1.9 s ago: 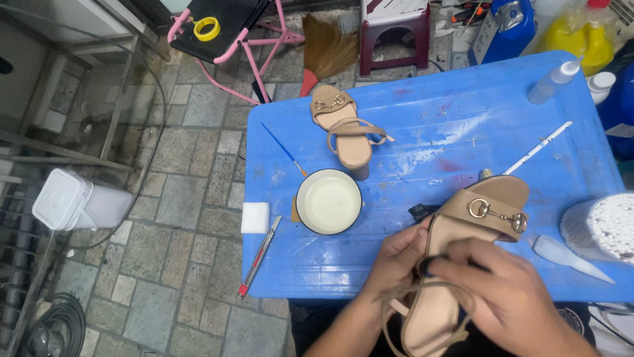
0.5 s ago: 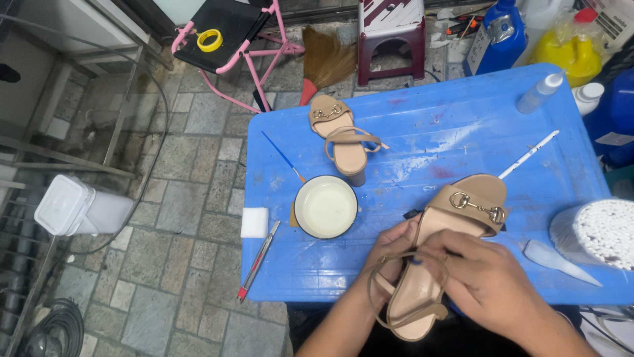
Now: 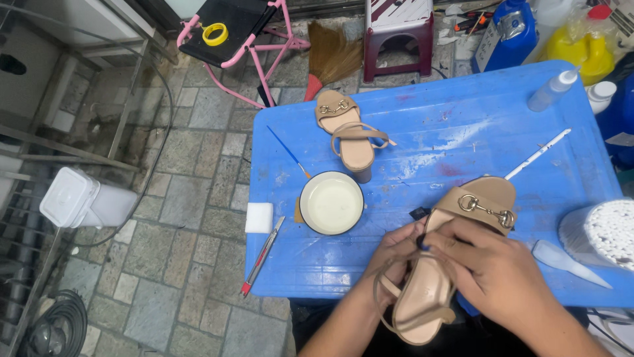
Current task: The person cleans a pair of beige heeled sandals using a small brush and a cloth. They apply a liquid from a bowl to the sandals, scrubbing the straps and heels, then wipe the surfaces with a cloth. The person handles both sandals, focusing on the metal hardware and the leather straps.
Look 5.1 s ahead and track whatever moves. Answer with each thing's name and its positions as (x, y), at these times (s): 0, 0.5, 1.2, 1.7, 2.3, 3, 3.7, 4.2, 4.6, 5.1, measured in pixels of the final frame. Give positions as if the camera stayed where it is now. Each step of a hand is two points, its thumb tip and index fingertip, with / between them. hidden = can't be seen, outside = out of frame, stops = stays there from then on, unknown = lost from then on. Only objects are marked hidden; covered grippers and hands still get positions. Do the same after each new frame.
beige heeled sandal: (443, 258) (447, 254) (444, 212) (433, 225) (433, 223) (390, 301) (383, 267) (412, 279) (359, 269) (340, 271)
gray and blue cloth: (424, 244) (434, 239) (472, 338) (472, 338) (472, 338) (472, 338) (495, 268) (490, 320) (477, 277) (448, 282)
left hand: (421, 227)/(440, 220) (419, 220)/(440, 211) (456, 235)/(447, 184) (428, 227)/(393, 240) (370, 242)/(343, 218) (391, 328)/(404, 326) (423, 280)/(406, 263) (453, 331)/(440, 303) (379, 265)/(387, 255) (293, 239)/(364, 244)
right hand: (443, 260)/(433, 243) (449, 259)/(442, 240) (450, 294)/(458, 243) (484, 280)/(466, 252) (520, 257)/(480, 248) (461, 258)/(422, 251) (560, 286)/(600, 264) (498, 323)/(486, 288) (517, 231)/(479, 222) (462, 232)/(438, 237)

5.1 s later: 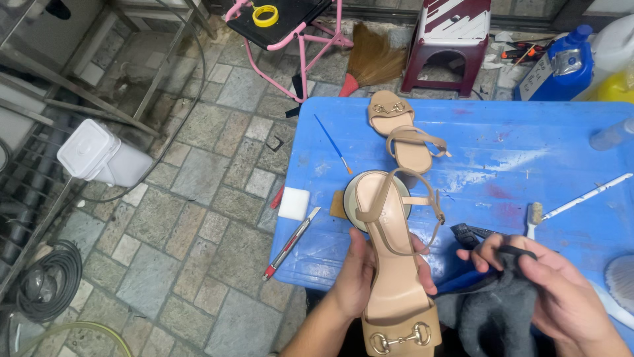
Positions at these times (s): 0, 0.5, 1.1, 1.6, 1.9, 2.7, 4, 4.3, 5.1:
beige heeled sandal: (394, 270) (362, 270) (351, 270) (370, 270) (445, 275) (504, 288) (501, 280) (506, 280) (511, 287)
gray and blue cloth: (498, 302) (448, 287) (443, 281) (461, 273) (494, 304) (539, 322) (541, 326) (551, 325) (526, 293)
left hand: (349, 229)/(421, 247) (314, 235)/(387, 241) (305, 236)/(372, 241) (325, 237)/(393, 237) (405, 239)/(472, 245) (473, 239)/(534, 259) (475, 230)/(532, 267) (455, 225)/(537, 257) (461, 233)/(552, 251)
right hand: (526, 254)/(491, 255) (417, 224)/(411, 204) (404, 208)/(395, 195) (465, 215)/(463, 198) (490, 299)/(489, 282) (521, 286)/(520, 264) (531, 288)/(523, 261) (551, 293)/(552, 271) (520, 312)/(506, 286)

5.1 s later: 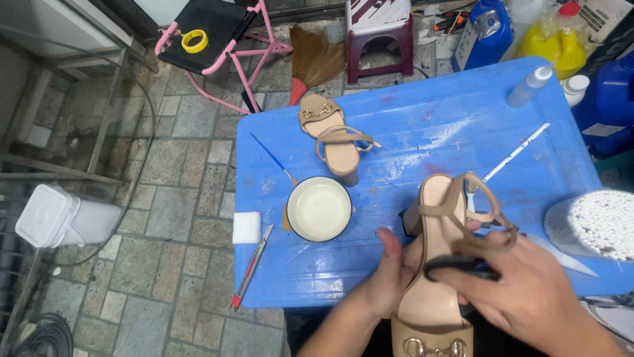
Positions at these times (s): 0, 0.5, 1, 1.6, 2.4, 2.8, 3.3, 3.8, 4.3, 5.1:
beige heeled sandal: (436, 270) (441, 268) (440, 266) (429, 261) (430, 261) (428, 260) (423, 266) (420, 265) (426, 266) (413, 269)
gray and blue cloth: (464, 268) (461, 263) (454, 268) (448, 262) (449, 269) (476, 277) (472, 291) (466, 292) (476, 295) (463, 279)
left hand: (377, 229)/(472, 225) (386, 220)/(480, 219) (385, 218)/(476, 221) (374, 218)/(457, 212) (376, 218)/(459, 210) (370, 221)/(457, 215) (414, 224)/(446, 237) (415, 223)/(444, 238) (417, 224)/(449, 240) (406, 233)/(434, 248)
right hand: (454, 291)/(434, 269) (456, 286)/(435, 265) (455, 284)/(435, 266) (457, 283)/(428, 264) (462, 285)/(427, 267) (484, 274)/(458, 247) (459, 291)/(449, 270) (461, 294)/(452, 273) (457, 275)/(453, 258) (455, 271)/(452, 254)

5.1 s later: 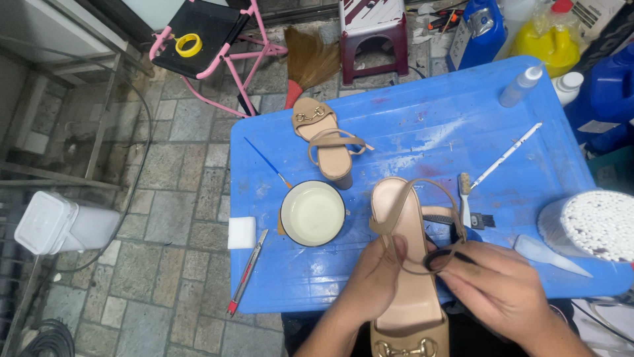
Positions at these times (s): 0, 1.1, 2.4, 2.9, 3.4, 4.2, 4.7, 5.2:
beige heeled sandal: (407, 274) (412, 285) (434, 215) (470, 187) (468, 171) (410, 135) stops
beige heeled sandal: (325, 139) (325, 139) (325, 139) (328, 146) (342, 125) (360, 137) (357, 140) (353, 138)
gray and blue cloth: (458, 283) (472, 298) (461, 332) (476, 314) (484, 296) (461, 247) (456, 250) (462, 268)
left hand: (399, 238)/(429, 251) (378, 266)/(438, 273) (391, 201)/(464, 185) (303, 134)/(336, 106) (331, 148)/(362, 105) (355, 124)/(353, 116) (352, 139)/(349, 122) (325, 153)/(317, 132)
right hand: (449, 274)/(446, 258) (462, 266)/(458, 242) (464, 283)/(450, 235) (481, 232)/(470, 199) (466, 216)/(463, 185) (420, 154)/(417, 136) (418, 163)/(429, 129) (437, 202)/(448, 179)

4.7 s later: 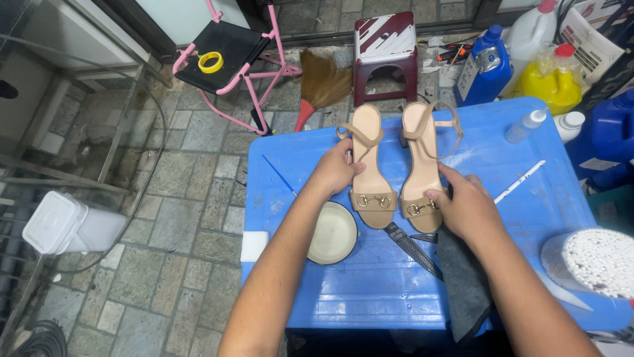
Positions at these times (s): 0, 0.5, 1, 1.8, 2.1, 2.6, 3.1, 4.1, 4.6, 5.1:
beige heeled sandal: (422, 169) (419, 167) (419, 167) (419, 167) (418, 168) (454, 205) (431, 267) (467, 211) (461, 203) (426, 229)
beige heeled sandal: (369, 167) (368, 167) (368, 167) (368, 167) (372, 167) (383, 205) (370, 272) (362, 177) (370, 155) (367, 156)
gray and blue cloth: (464, 283) (470, 302) stops
left hand: (364, 165)/(361, 149) (341, 179)/(333, 159) (367, 290)/(375, 271) (359, 186)/(349, 170) (366, 160)/(361, 160) (368, 183)/(383, 177) (311, 246)/(370, 227) (362, 179)/(366, 152) (369, 157)/(374, 135) (390, 235)/(410, 220)
right hand: (428, 193)/(439, 162) (447, 235)/(458, 213) (461, 269)/(465, 252) (431, 173)/(448, 153) (422, 158)/(425, 154) (464, 188)/(450, 181) (483, 245)/(419, 230) (489, 208)/(474, 177) (465, 209)/(468, 171) (436, 228)/(440, 193)

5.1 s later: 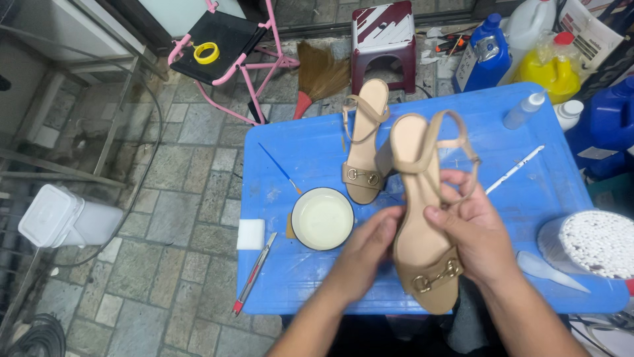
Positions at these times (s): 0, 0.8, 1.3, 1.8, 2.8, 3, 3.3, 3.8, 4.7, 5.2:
beige heeled sandal: (422, 213) (263, 302) (252, 301) (262, 290) (259, 264) (263, 263) (270, 262) (277, 270) (304, 254) (306, 254)
white toothbrush: hidden (462, 218) (464, 214) (333, 207) (349, 265) (346, 268) (351, 273) (366, 274) (365, 284) (373, 258)
left hand: (387, 218)/(407, 206) (287, 289)/(257, 270) (272, 287)/(241, 269) (251, 286)/(251, 259) (229, 266)/(249, 239) (229, 269)/(252, 236) (239, 267)/(263, 236) (262, 267)/(281, 242) (272, 254)/(301, 228) (273, 266)/(299, 228)
right hand: (432, 212)/(437, 178) (438, 270)/(447, 253) (466, 226)/(478, 220) (351, 211)/(351, 201) (389, 272)/(375, 256) (393, 279)/(372, 263) (394, 287)/(378, 271) (392, 284)/(387, 270) (394, 294)/(388, 277) (402, 285)/(394, 267)

